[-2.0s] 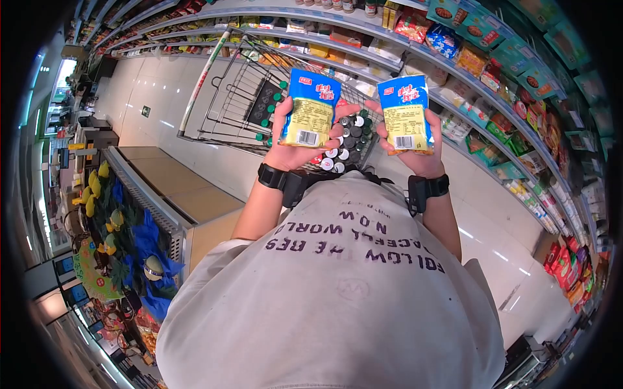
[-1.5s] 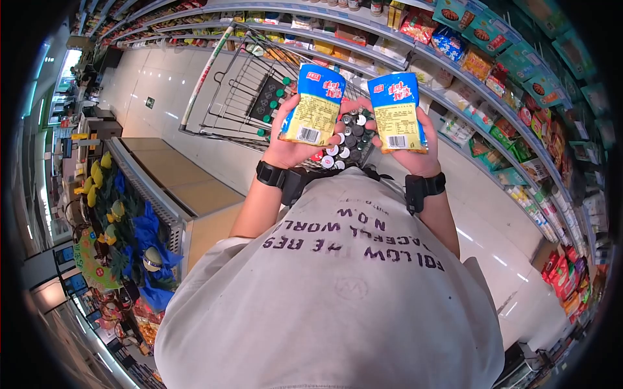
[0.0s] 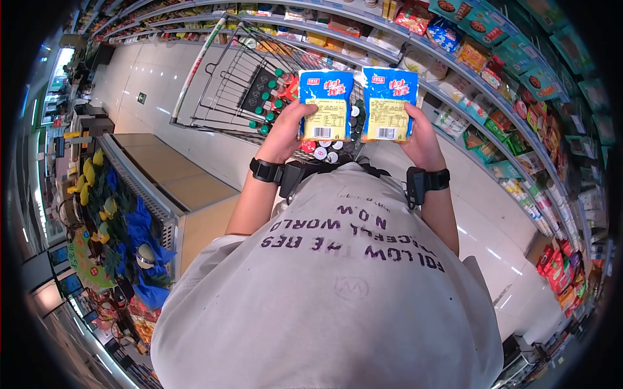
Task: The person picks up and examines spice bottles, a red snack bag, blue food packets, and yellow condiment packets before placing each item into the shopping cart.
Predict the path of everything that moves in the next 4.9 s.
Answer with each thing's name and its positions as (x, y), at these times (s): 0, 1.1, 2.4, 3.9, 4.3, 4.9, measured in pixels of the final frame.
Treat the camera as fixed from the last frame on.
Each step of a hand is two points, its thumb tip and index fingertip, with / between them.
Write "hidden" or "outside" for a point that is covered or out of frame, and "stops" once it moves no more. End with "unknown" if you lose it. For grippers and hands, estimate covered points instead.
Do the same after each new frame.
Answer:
blue and yellow food packet: (325, 105) (300, 104) (337, 136) (295, 144) (301, 153) (301, 153)
blue and yellow food packet: (388, 104) (393, 98) (309, 125) (282, 126) hidden hidden
wire shopping cart: (274, 89) (274, 89) (274, 89) (274, 89) (283, 102) (296, 108)
left hand: (312, 107)/(322, 99) (292, 94)/(320, 98) (309, 132)/(314, 122) (259, 127)/(262, 124) (185, 105)/(175, 101) (183, 104)/(179, 101)
right hand: (407, 104)/(388, 99) (407, 99)/(386, 96) (314, 134)/(323, 138) (292, 142)/(298, 133) (322, 158)/(328, 161) (327, 175)/(335, 169)

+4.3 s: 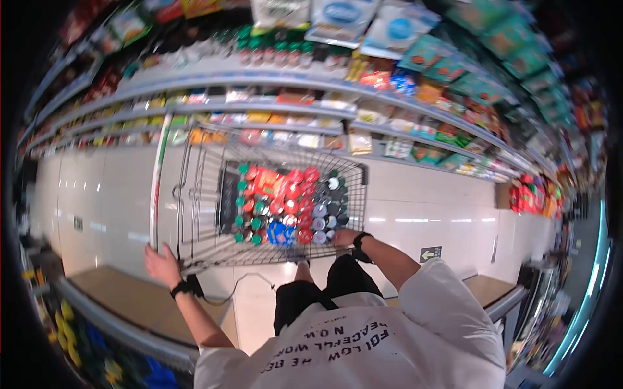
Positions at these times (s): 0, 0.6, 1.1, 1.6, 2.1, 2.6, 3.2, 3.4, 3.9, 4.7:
wire shopping cart: (268, 202) (278, 203) (286, 205) (290, 210) stops
yellow pickle packet with green top: hidden hidden hidden hidden (431, 92) (440, 97) (426, 199) (399, 238) (431, 274) (493, 244)
yellow pickle packet with green top: (428, 92) (428, 92) (428, 92) (428, 92) (429, 93) (438, 97) (428, 204) (413, 235) (461, 242) (497, 229)
left hand: (161, 246)/(146, 244) (163, 247)/(154, 244) (198, 254)/(179, 247) (439, 108)/(427, 101) (425, 92)/(420, 88) (436, 102)/(433, 91) (433, 199)/(415, 186) (402, 243)/(393, 229) (420, 282)/(416, 263) (496, 250)/(488, 235)
right hand: (331, 243)/(335, 241) (348, 256)/(348, 246) (407, 199)/(403, 201) (441, 102)/(443, 96) (437, 100)/(440, 96) (447, 106)/(450, 100) (434, 205)/(422, 192) (421, 242)/(412, 226) (473, 245)/(458, 233) (508, 230)/(497, 214)

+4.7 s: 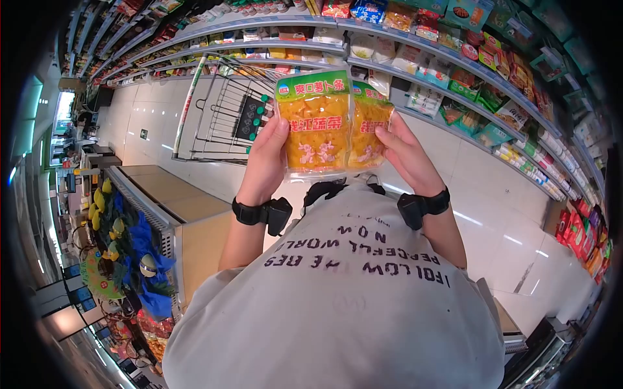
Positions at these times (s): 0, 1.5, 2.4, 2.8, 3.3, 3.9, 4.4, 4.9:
yellow pickle packet with green top: (313, 124) (340, 139) (311, 148) (312, 162) (330, 140) (343, 141) (321, 135) (310, 139)
yellow pickle packet with green top: (368, 126) (364, 114) (393, 143) (396, 157) (392, 143) (400, 139) (423, 150) (419, 150)
left hand: (285, 119)/(301, 109) (359, 139)/(350, 109) (297, 144)/(336, 121) (274, 155)/(343, 137) (318, 128)/(335, 124) (331, 135)/(338, 128) (318, 126)/(346, 131) (307, 122)/(342, 120)
right hand: (380, 126)/(374, 105) (351, 143)/(388, 100) (408, 134)/(371, 124) (417, 147)/(366, 148) (408, 131)/(392, 126) (411, 138)/(401, 128) (426, 134)/(404, 134) (440, 139)/(405, 132)

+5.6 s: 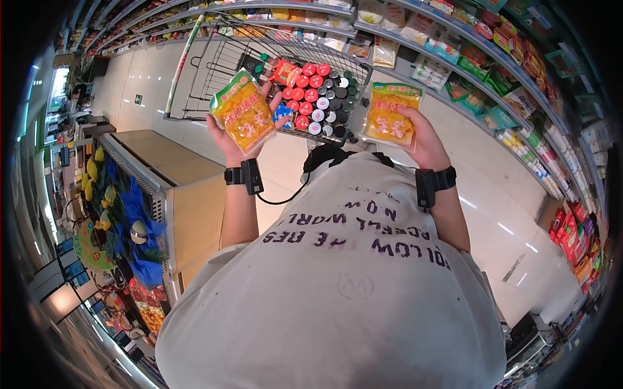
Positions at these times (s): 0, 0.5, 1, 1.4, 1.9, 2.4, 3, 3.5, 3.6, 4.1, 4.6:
wire shopping cart: (273, 80) (273, 80) (273, 80) (273, 80) (273, 80) (273, 80) (284, 86) (283, 94) (284, 91) (286, 93) (289, 94)
yellow pickle packet with green top: (243, 114) (312, 119) (270, 106) (287, 99) (295, 96) hidden hidden hidden hidden hidden hidden
yellow pickle packet with green top: (392, 115) (311, 113) (264, 102) (283, 95) (292, 92) (263, 69) (308, 68) stops
left hand: (209, 112)/(254, 81) (295, 116)/(311, 115) (269, 104)/(279, 102) (288, 104)/(292, 107) (286, 100)/(283, 99) (267, 75)/(267, 69) (189, 104)/(174, 98) (183, 122)/(170, 119) (180, 121)/(168, 117) (181, 113)/(175, 109) (185, 111)/(180, 109)
right hand: (403, 103)/(385, 99) (326, 111)/(322, 108) (279, 105)/(293, 90) (291, 99)/(298, 87) (307, 99)/(305, 86) (337, 94)/(341, 94) (360, 136)/(355, 130) (366, 144)/(361, 139) (359, 146)/(357, 141) (349, 149)/(352, 144) (356, 137)/(363, 138)

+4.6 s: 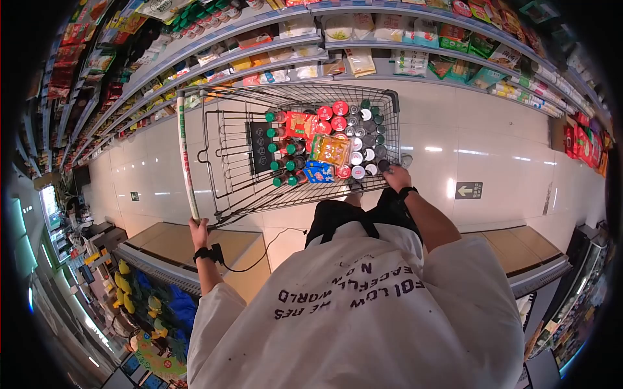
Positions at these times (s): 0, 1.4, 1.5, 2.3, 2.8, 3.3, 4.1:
wire shopping cart: (294, 148) (316, 138) (302, 130) stops
small red snack packet: outside outside outside outside (389, 17) (385, 165) (375, 202)
left hand: (205, 217)/(197, 215) (214, 155)/(191, 149) (261, 106)/(240, 95) outside (391, 46)/(394, 46) (369, 176)/(361, 161) (305, 286)/(318, 272)
right hand: (384, 172)/(389, 168) (461, 78)/(455, 77) (443, 41)/(436, 37) outside (411, 8)/(410, 11) (383, 204)/(373, 194) (357, 288)/(351, 268)

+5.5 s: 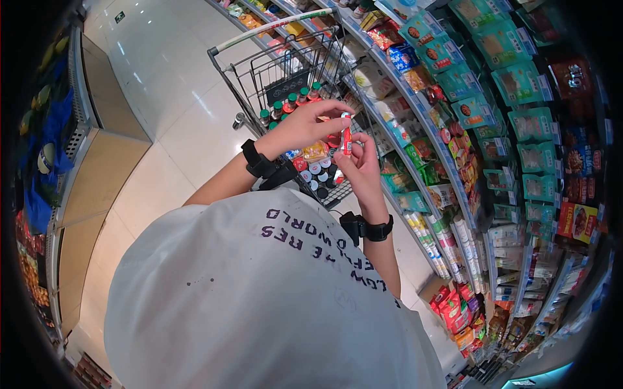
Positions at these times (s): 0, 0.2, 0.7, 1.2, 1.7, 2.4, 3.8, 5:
small red snack packet: (346, 141) (348, 145) (335, 150) (328, 156) (329, 152) (326, 149) (347, 134) (401, 140)
left hand: (347, 124)/(352, 116) (346, 127)/(348, 119) (339, 130)/(329, 126) (335, 135)/(320, 129) (333, 127)/(327, 123) (319, 121)/(326, 121) (348, 137)/(346, 124) (435, 116)/(432, 109)
right hand: (336, 155)/(348, 137) (341, 156)/(352, 137) (334, 163)/(345, 162) (341, 162)/(340, 163) (339, 160)/(342, 146) (329, 161)/(339, 147) (340, 136)/(337, 132) (439, 122)/(442, 120)

